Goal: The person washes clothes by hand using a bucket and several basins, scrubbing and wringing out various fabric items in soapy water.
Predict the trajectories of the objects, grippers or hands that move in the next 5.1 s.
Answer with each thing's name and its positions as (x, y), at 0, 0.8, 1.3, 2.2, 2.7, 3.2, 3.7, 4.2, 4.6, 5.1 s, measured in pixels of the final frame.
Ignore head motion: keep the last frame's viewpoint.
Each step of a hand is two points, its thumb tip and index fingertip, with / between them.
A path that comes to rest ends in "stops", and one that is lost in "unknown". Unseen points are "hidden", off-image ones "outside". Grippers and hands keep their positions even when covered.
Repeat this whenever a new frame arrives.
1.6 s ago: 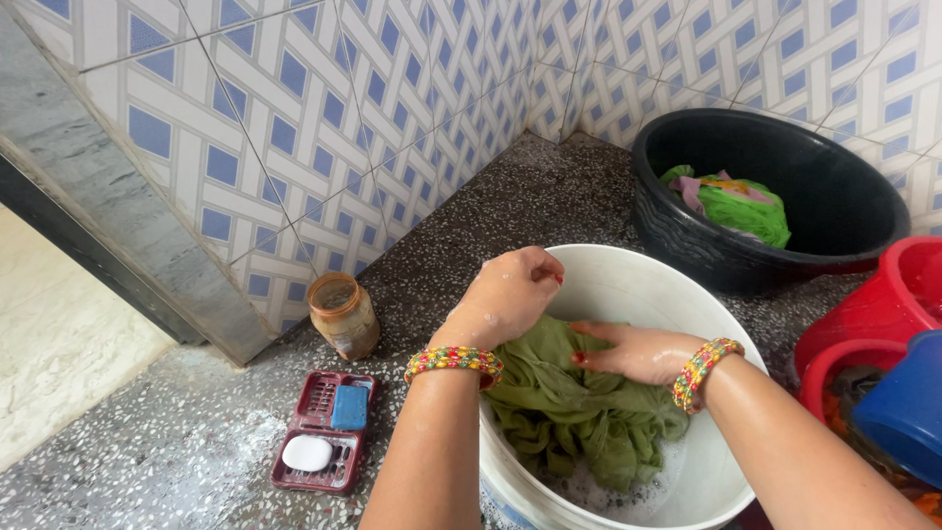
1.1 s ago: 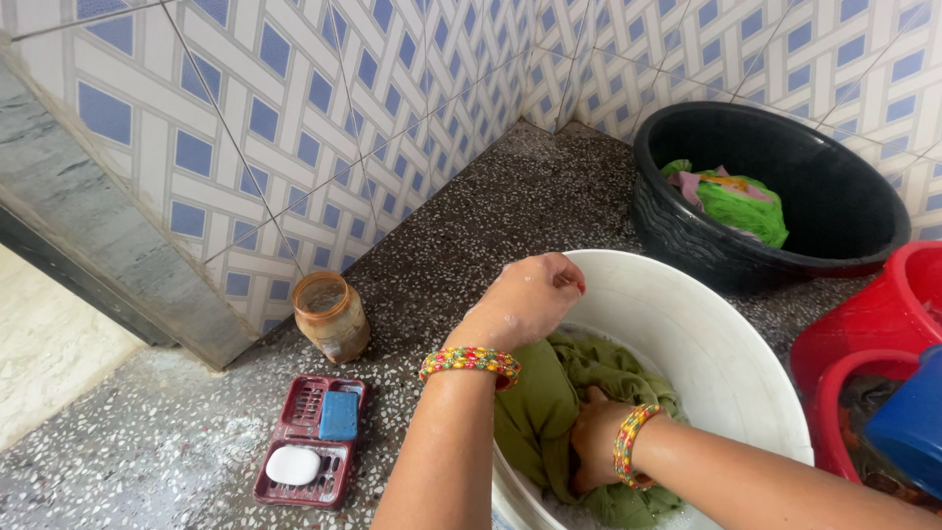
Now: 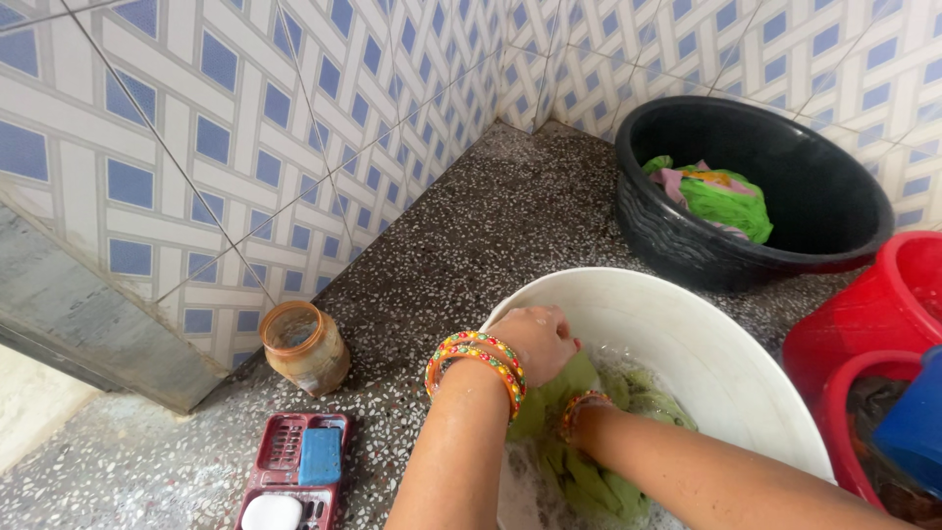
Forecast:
olive green garment: (596, 427) (642, 441) (675, 414) (651, 513) (669, 477) (573, 429) (608, 397) (670, 411) (607, 412) (568, 475)
left hand: (577, 345)/(562, 341) (588, 384)/(594, 354) (634, 301)/(634, 307) (605, 304)/(630, 328) (672, 304)/(696, 326) (504, 190)/(528, 238) (416, 207)/(442, 231) (603, 404)/(570, 397) (509, 246)/(528, 269) (548, 298)/(561, 286)
right hand: (574, 464)/(571, 445) (703, 331)/(683, 324) (784, 288)/(771, 298) (648, 324)/(651, 346) (687, 295)/(680, 322) (632, 435)/(597, 410) (792, 274)/(767, 252) (810, 241)/(786, 240) (686, 340)/(667, 312) (563, 410)/(565, 391)

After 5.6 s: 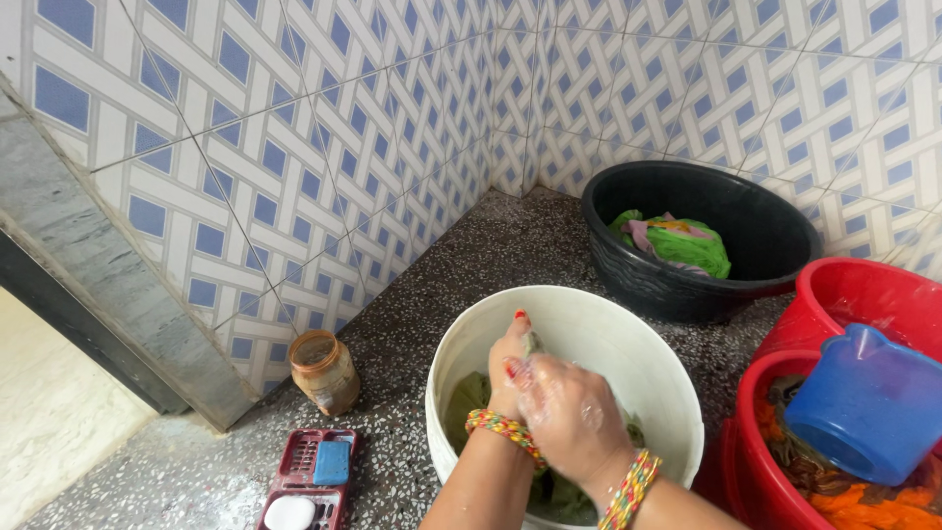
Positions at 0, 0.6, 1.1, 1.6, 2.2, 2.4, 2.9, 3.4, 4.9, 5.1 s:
olive green garment: (537, 456) (591, 427) (600, 420) (605, 430) (586, 405) (565, 404) (532, 385) (560, 385) (605, 423) (570, 455)
left hand: (542, 319)/(563, 323) (569, 327)/(592, 340) (571, 316)/(598, 332) (582, 329)/(609, 351) (560, 291)/(595, 316) (558, 316)/(557, 321) (475, 244)/(486, 261) (462, 274)/(473, 297) (570, 308)/(589, 332) (524, 284)/(533, 316)
right hand: (536, 363)/(539, 366) (578, 306)/(580, 319) (590, 292)/(588, 312) (600, 300)/(597, 324) (621, 279)/(586, 316) (600, 307)/(580, 322) (595, 352)/(590, 349) (648, 293)/(641, 294) (589, 287)/(592, 316) (523, 355)/(535, 373)

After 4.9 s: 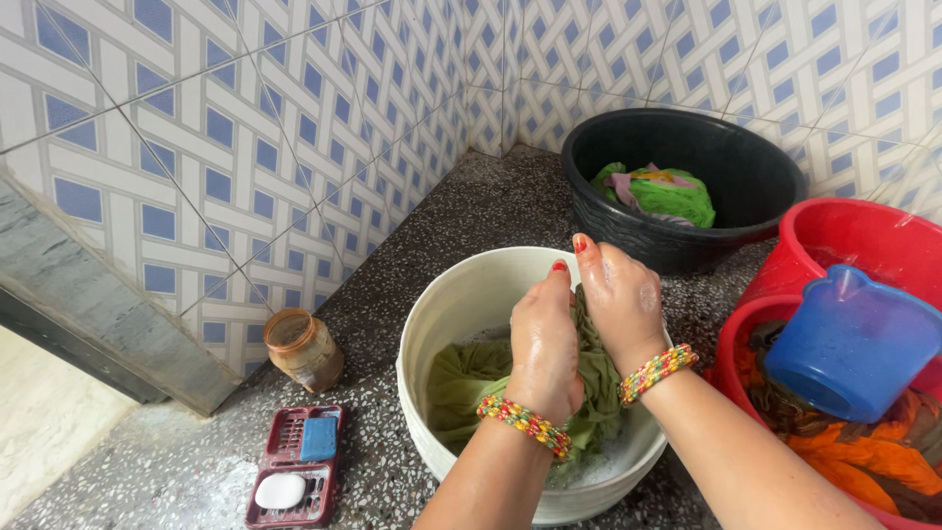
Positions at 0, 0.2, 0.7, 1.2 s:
olive green garment: (586, 383) (550, 417) (564, 381) (570, 378)
left hand: (547, 269)/(567, 292) (498, 247)/(509, 280) (486, 257)/(502, 290) (491, 258)/(500, 287)
right hand: (563, 245)/(569, 276) (494, 320)/(510, 338) (489, 329)/(500, 344) (486, 332)/(498, 349)

